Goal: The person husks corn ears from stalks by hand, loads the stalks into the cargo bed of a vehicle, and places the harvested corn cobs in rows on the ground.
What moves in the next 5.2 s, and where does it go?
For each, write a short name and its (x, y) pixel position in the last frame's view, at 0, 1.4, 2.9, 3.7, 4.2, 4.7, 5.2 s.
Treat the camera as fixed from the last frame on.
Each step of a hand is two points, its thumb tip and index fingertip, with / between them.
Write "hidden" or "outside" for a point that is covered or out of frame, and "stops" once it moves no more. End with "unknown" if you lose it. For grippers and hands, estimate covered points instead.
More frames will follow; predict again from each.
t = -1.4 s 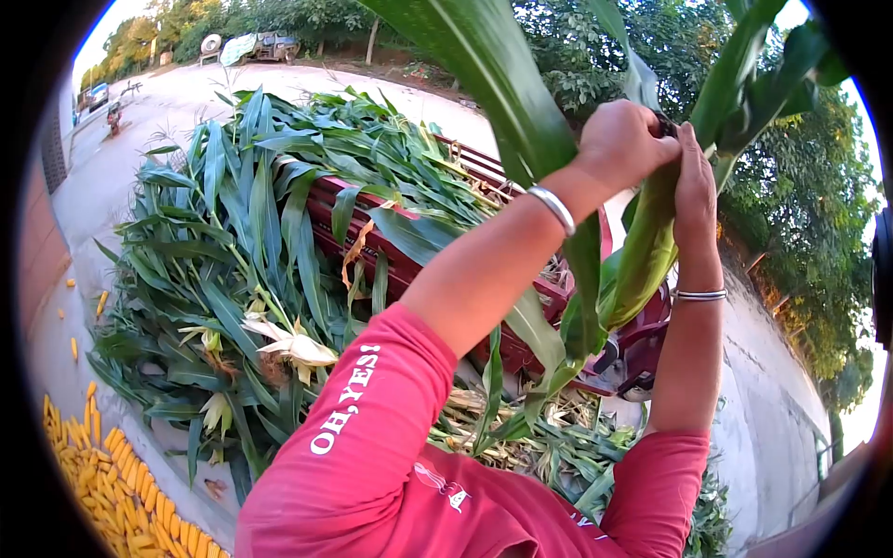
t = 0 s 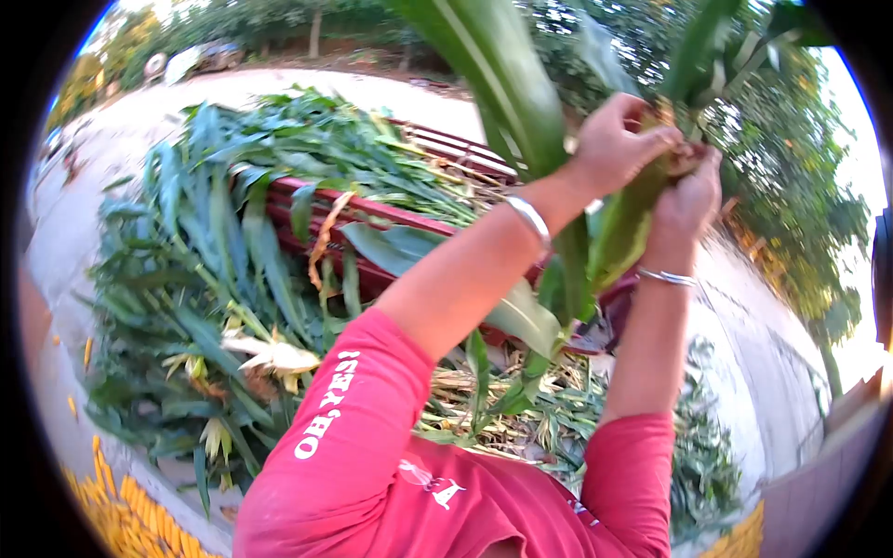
ear of corn: (631, 209) (619, 222) (680, 249) (634, 235) (640, 239) (635, 242) (640, 246)
leafy corn stalk: (579, 286) (645, 308) (640, 326) (662, 273) (688, 277) (704, 257) (701, 260)
left hand: (673, 135)/(650, 122) (607, 163)/(618, 169) (644, 222)/(649, 234) (569, 325)/(562, 331) (592, 240)/(597, 236) (621, 174)/(651, 183) (606, 222)/(611, 232)
right hand: (716, 153)/(697, 144) (632, 337)/(613, 350) (668, 215)/(680, 217) (646, 165)/(623, 178) (680, 183)/(665, 185) (687, 186)/(682, 201) (688, 189)/(685, 203)

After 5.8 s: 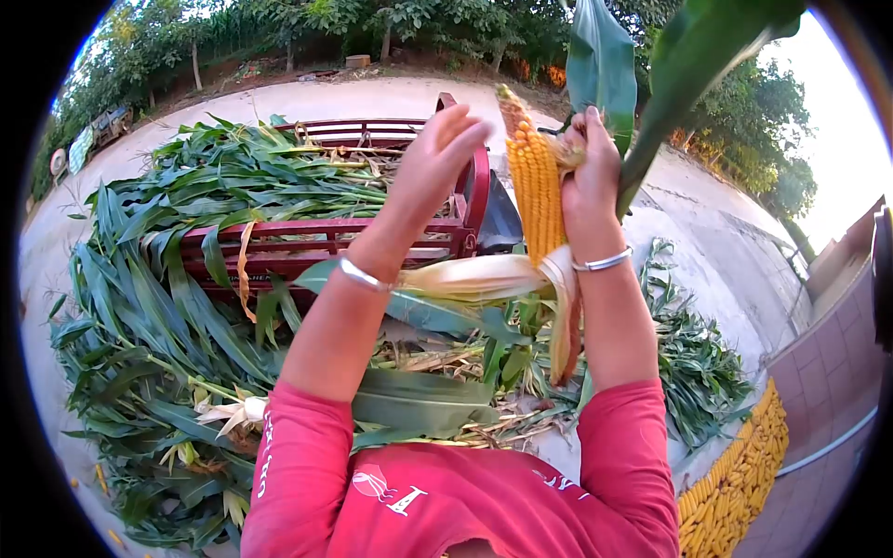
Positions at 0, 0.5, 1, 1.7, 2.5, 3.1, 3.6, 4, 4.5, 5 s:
ear of corn: (536, 184) (458, 172) (472, 185) (509, 193) (527, 196) (497, 211) (469, 211) (392, 218) (201, 339) (162, 401)
leafy corn stalk: (614, 216) (525, 236) (537, 275) (582, 256) (604, 254) (599, 252) (568, 264) (520, 238) (354, 240) (239, 313)
left hand: (484, 133)/(471, 128) (464, 127)/(459, 133) (474, 133)/(469, 139) (522, 157)/(484, 140) (546, 169)/(511, 149) (511, 188)/(477, 165) (467, 132)/(481, 159) (367, 158)/(386, 172) (191, 340)/(162, 334) (149, 392)/(137, 393)
right hand: (593, 110)/(582, 119) (467, 269)/(471, 266) (499, 339)/(508, 339) (526, 296)/(531, 283) (547, 253)/(574, 198) (502, 284)/(531, 235) (461, 280)/(498, 255) (419, 293)/(442, 251) (251, 346)/(240, 316) (203, 409)/(181, 379)

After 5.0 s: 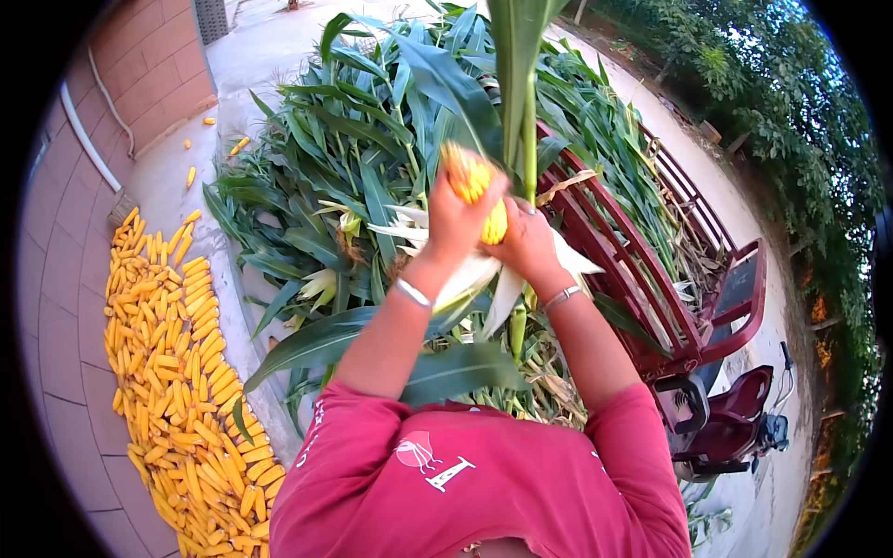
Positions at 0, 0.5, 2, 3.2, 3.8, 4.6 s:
ear of corn: (477, 195) (513, 250) (550, 356) (533, 349) (117, 275) hidden
leafy corn stalk: (527, 209) (475, 211) (387, 272) (387, 272) (387, 272) hidden
left hand: (493, 181)/(480, 166) (540, 279)/(548, 255) (553, 280)/(560, 284) (537, 369)/(528, 352) (235, 385)/(237, 386) (551, 265)/(550, 268)
right hand: (487, 240)/(505, 205) (543, 255)/(524, 261) (546, 363)/(545, 330) (546, 345)/(532, 346) (571, 399)/(571, 402) (673, 307)/(685, 296)

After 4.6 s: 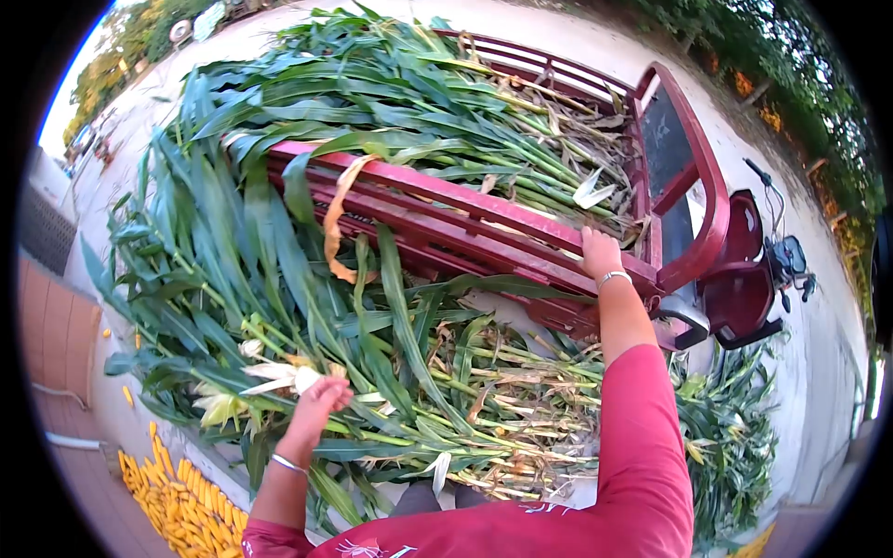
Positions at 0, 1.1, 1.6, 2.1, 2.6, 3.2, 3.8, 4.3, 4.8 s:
leafy corn stalk: hidden (470, 151) (458, 118) (388, 129) (412, 284) (408, 413) (396, 371) (421, 488) outside
ear of corn: hidden hidden hidden hidden hidden (213, 261) (316, 231) (312, 342) hidden
left hand: (342, 385)/(349, 382) (533, 177)/(530, 170) (539, 142)/(538, 139) (609, 204)/(597, 202) (657, 499)/(655, 496) (376, 367)/(379, 355) (403, 322)/(413, 314) (441, 488)/(416, 459) outside/(420, 534)
right hand: (581, 261)/(591, 234) (579, 251)/(588, 235) (579, 253)/(587, 233) (574, 254)/(582, 239) (525, 464)/(548, 436) outside outside outside/(537, 542) unknown

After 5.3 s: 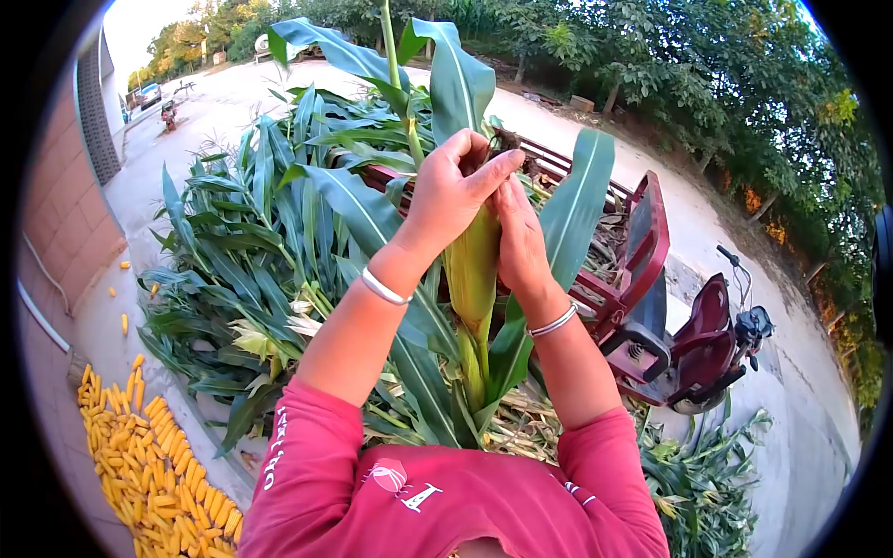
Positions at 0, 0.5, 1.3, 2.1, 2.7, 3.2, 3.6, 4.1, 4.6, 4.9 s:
leafy corn stalk: (467, 349) (491, 371) (526, 365) (540, 347) (510, 324) (596, 330) (651, 364) (649, 382) (587, 357) (566, 348)
ear of corn: (474, 244) (493, 257) (548, 269) (583, 263) (513, 242) (552, 246) (557, 254) (565, 253) (488, 260) (484, 256)
left hand: (514, 158)/(494, 166) (531, 156)/(499, 183) (554, 222)/(539, 240) (497, 374)/(489, 392) (465, 357)/(460, 377) (479, 297)/(483, 294) (557, 244)/(548, 213) (560, 246)/(547, 217) (513, 230)/(496, 217) (517, 225)/(507, 212)
right hand: (506, 183)/(487, 155) (529, 191)/(510, 163) (581, 193)/(567, 187) (595, 212)/(607, 197) (573, 186)/(524, 177) (606, 196)/(576, 188) (614, 215)/(592, 196) (615, 218)/(602, 212) (540, 338)/(537, 341) (527, 376)/(528, 374)

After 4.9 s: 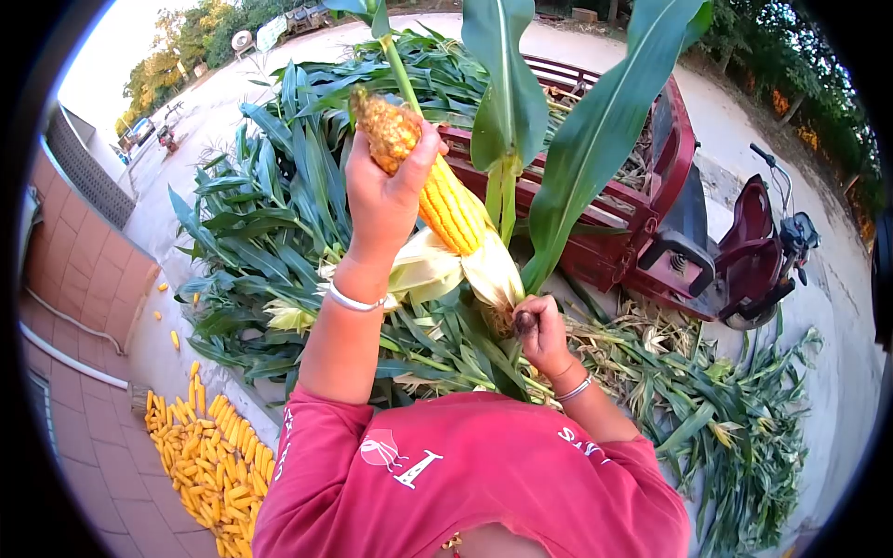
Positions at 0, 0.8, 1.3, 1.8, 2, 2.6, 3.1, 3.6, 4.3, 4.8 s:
leafy corn stalk: (481, 286) (455, 280) (448, 275) (424, 278) (381, 283) (332, 298) stops
ear of corn: (426, 181) (436, 169) (423, 173) (396, 191) (401, 228) (397, 299) (399, 296) (393, 310) (388, 294) (444, 294)
left hand: (430, 135)/(420, 124) (463, 137)/(439, 122) (452, 97)/(450, 117) (419, 159)/(403, 149) (423, 222)/(403, 196) (411, 334)/(408, 304) (364, 239)/(375, 232) (347, 237)/(362, 242) (297, 203)/(294, 225) (361, 238)/(395, 245)
right hand: (526, 310)/(526, 308) (414, 256)/(431, 217) (411, 243)/(431, 221) (390, 261)/(400, 224) (373, 271)/(360, 218) (401, 283)/(393, 284) (391, 318)/(394, 287) (395, 326)/(396, 304) (411, 316)/(379, 302) (449, 330)/(434, 294)

